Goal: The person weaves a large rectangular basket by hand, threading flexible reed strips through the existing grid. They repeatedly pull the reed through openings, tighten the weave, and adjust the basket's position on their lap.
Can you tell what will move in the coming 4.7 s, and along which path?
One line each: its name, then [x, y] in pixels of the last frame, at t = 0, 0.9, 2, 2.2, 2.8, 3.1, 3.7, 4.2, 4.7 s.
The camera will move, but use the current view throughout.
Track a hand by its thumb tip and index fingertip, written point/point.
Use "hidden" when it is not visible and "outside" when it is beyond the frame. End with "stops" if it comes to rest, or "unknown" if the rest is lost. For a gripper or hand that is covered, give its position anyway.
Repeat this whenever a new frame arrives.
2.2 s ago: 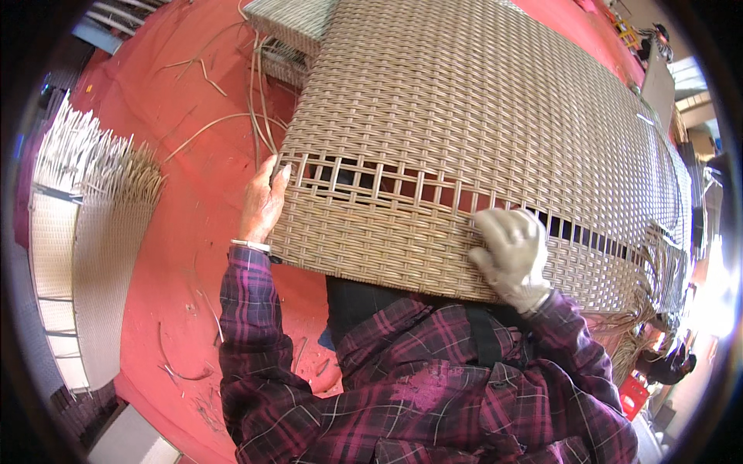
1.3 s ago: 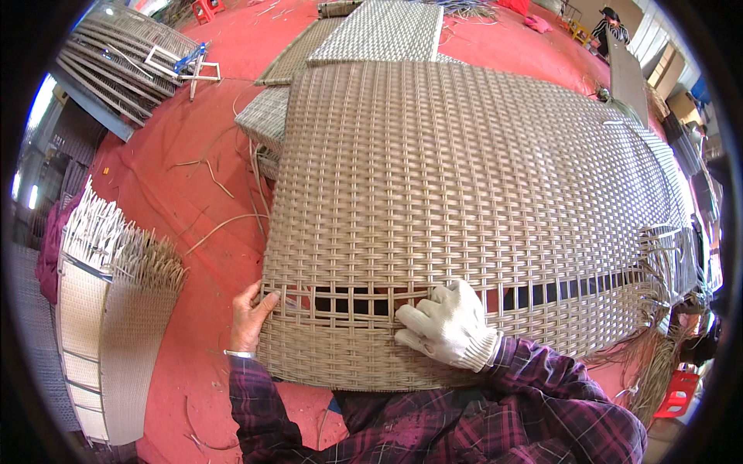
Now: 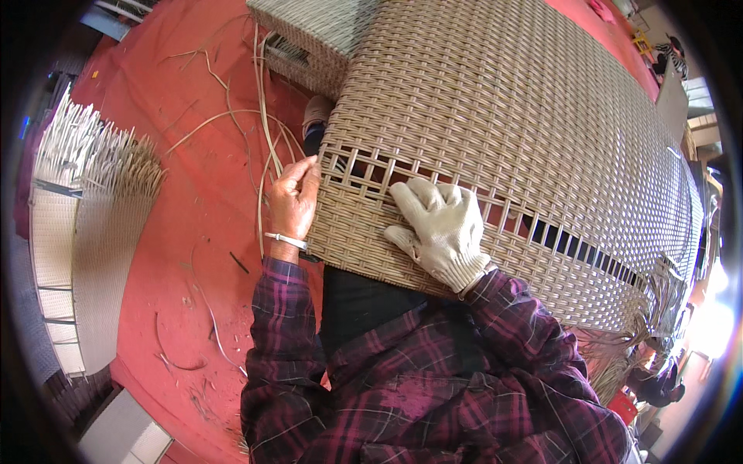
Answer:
large tan woven wicker panel: [493, 145] [469, 127] [444, 126] [440, 124] [435, 128] [433, 128] [430, 133] [438, 129] [499, 125]
pair of long tan reed strips: [265, 116] [265, 116] [265, 116] [265, 116] [259, 119] [277, 120] [282, 117] [287, 148] [261, 135]
left hand: [313, 165]/[314, 156] [315, 171]/[311, 163] [319, 167]/[343, 154] [339, 174]/[361, 165] [328, 169]/[338, 165] [342, 188]/[354, 186] [338, 184]/[347, 183] [305, 169]/[299, 169] [263, 139]/[257, 137]
right hand: [396, 228]/[407, 197] [379, 217]/[399, 180] [388, 210]/[400, 173] [389, 212]/[400, 176] [389, 210]/[399, 177] [389, 210]/[399, 176] [394, 212]/[398, 177] [393, 202]/[400, 180] [401, 200]/[404, 176]

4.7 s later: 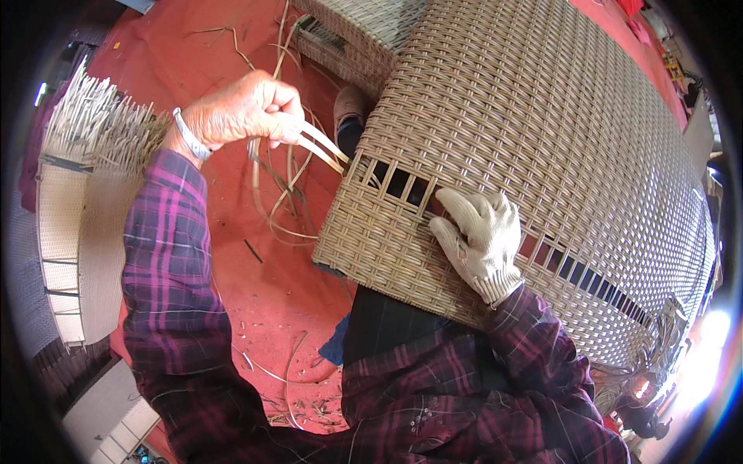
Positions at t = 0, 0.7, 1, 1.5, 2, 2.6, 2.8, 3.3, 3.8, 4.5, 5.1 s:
pair of long tan reed strips: [296, 135] [302, 82] [345, 66] [420, 92] [487, 117] [600, 217] [621, 211] [610, 221] [634, 147] [587, 204] [567, 179]
left hand: [297, 138]/[291, 135] [434, 140]/[457, 122] [409, 195]/[402, 155] [433, 194]/[439, 181] [429, 184]/[438, 172] [415, 89]/[398, 71] [484, 77]/[465, 59] [508, 56]/[488, 46] [459, 31]/[442, 41] [382, 8]/[384, 22] [351, 24]/[339, 42]
right hand: [439, 219]/[447, 196] [440, 144]/[425, 151] [461, 131]/[441, 146] [656, 242]/[641, 248] [663, 327]/[664, 325] [647, 276]/[653, 276] [656, 274]/[660, 277] [663, 284]/[666, 285] [649, 273]/[653, 268] [656, 286]/[651, 272] [648, 336]/[646, 335]

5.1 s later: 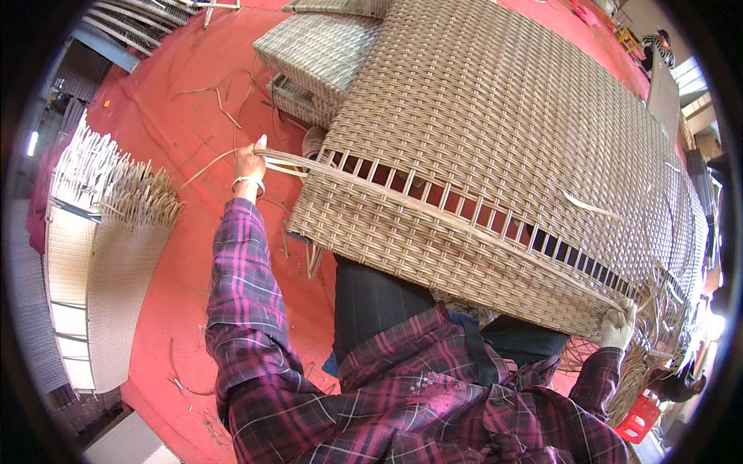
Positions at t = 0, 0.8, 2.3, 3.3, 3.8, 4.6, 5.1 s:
pair of long tan reed strips: [418, 206] [365, 178] [483, 189] [412, 187] [343, 204] [435, 169] [374, 190]
left hand: [264, 137]/[262, 152] [248, 162]/[253, 157] [468, 198]/[467, 192] [290, 209]/[289, 214] [169, 257]/[170, 259] [424, 182]/[419, 184] [439, 185]/[442, 179]
right hand: [635, 302]/[632, 303] [521, 155]/[502, 156] [518, 173]/[493, 162] [531, 160]/[517, 154] [536, 159]/[522, 150] [492, 143]/[469, 136] [483, 152]/[456, 140]

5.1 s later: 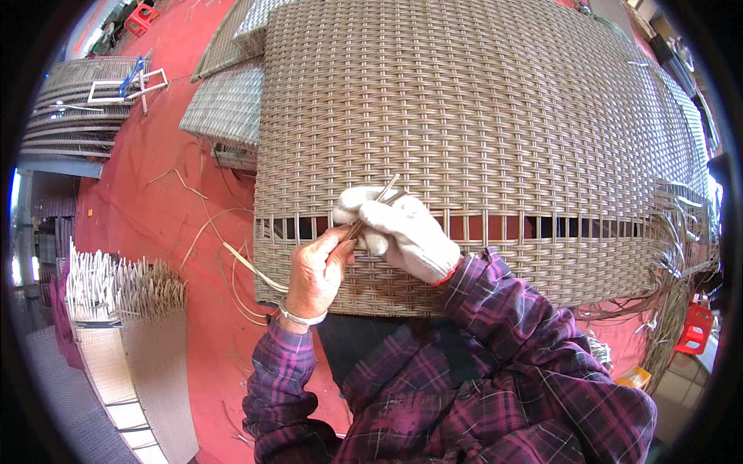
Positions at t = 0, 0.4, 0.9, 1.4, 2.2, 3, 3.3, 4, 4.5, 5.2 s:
pair of long tan reed strips: [279, 285] [261, 288] [217, 290] [207, 291] [204, 270] [206, 262] [205, 266] [207, 269] [209, 254] [213, 244]
left hand: [348, 244]/[352, 235] [340, 263]/[351, 261] [307, 289]/[316, 282] [275, 292]/[272, 287] [256, 246]/[258, 243] [263, 235]/[261, 235] [261, 239]/[262, 244] [259, 239]/[257, 239] [271, 237]/[270, 228] [299, 255]/[302, 245]
right hand: [367, 202]/[343, 196] [375, 213]/[354, 203] [332, 285]/[325, 279] [283, 287]/[282, 284] [279, 248]/[273, 230] [271, 245]/[272, 221] [274, 245]/[269, 225] [265, 246]/[260, 220] [281, 237]/[277, 221] [300, 248]/[298, 242]

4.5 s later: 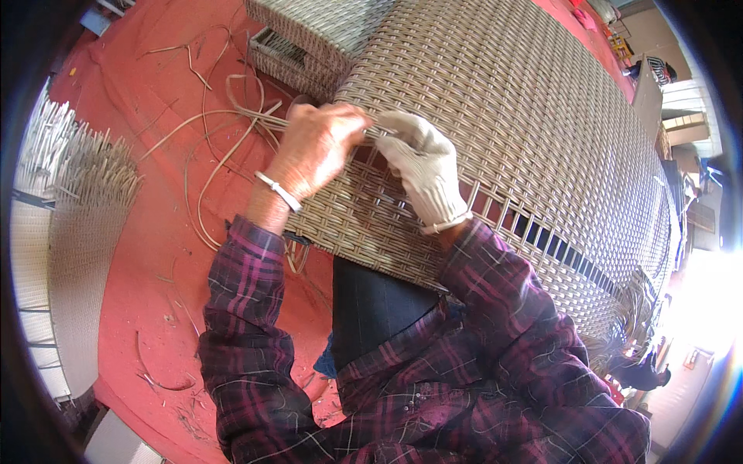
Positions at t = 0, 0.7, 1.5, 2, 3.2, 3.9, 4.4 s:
pair of long tan reed strips: [250, 122] [282, 105] [272, 98] [295, 99] [328, 116] [343, 115] [321, 110]
left hand: [360, 139]/[364, 128] [396, 177]/[402, 166] [360, 147]/[358, 146] [397, 144]/[404, 133] [422, 157]/[428, 143] [441, 181]/[440, 183] [432, 173]/[431, 177]
right hand: [381, 145]/[380, 124] [423, 168]/[411, 159] [372, 162]/[375, 116] [441, 162]/[432, 134] [469, 171]/[464, 143] [473, 188]/[476, 147] [451, 187]/[447, 137]

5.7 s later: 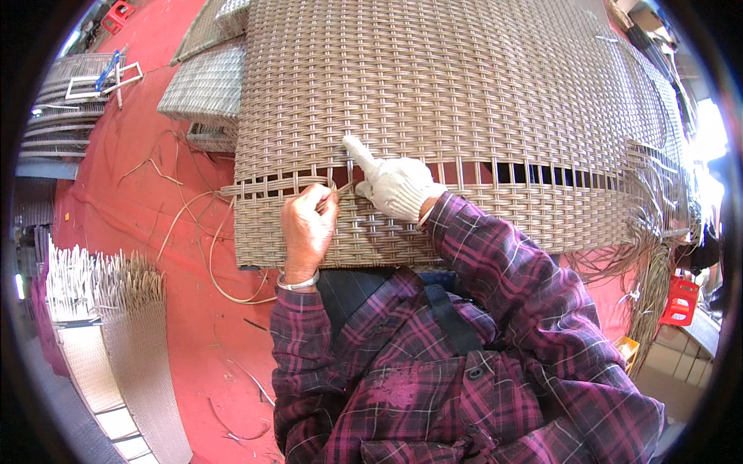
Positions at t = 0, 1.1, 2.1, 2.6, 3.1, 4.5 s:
pair of long tan reed strips: [232, 191] [261, 176] [269, 170] [297, 167] [286, 175] [317, 165]
left hand: [336, 195]/[333, 200] [436, 176]/[441, 163] [414, 163]/[412, 152] [491, 171]/[495, 157] [428, 185]/[428, 184] [473, 174]/[472, 175]
right hand: [365, 187]/[352, 142] [453, 171]/[447, 149] [445, 149]/[441, 122] [526, 168]/[521, 154] [454, 186]/[453, 140] [491, 181]/[494, 136]

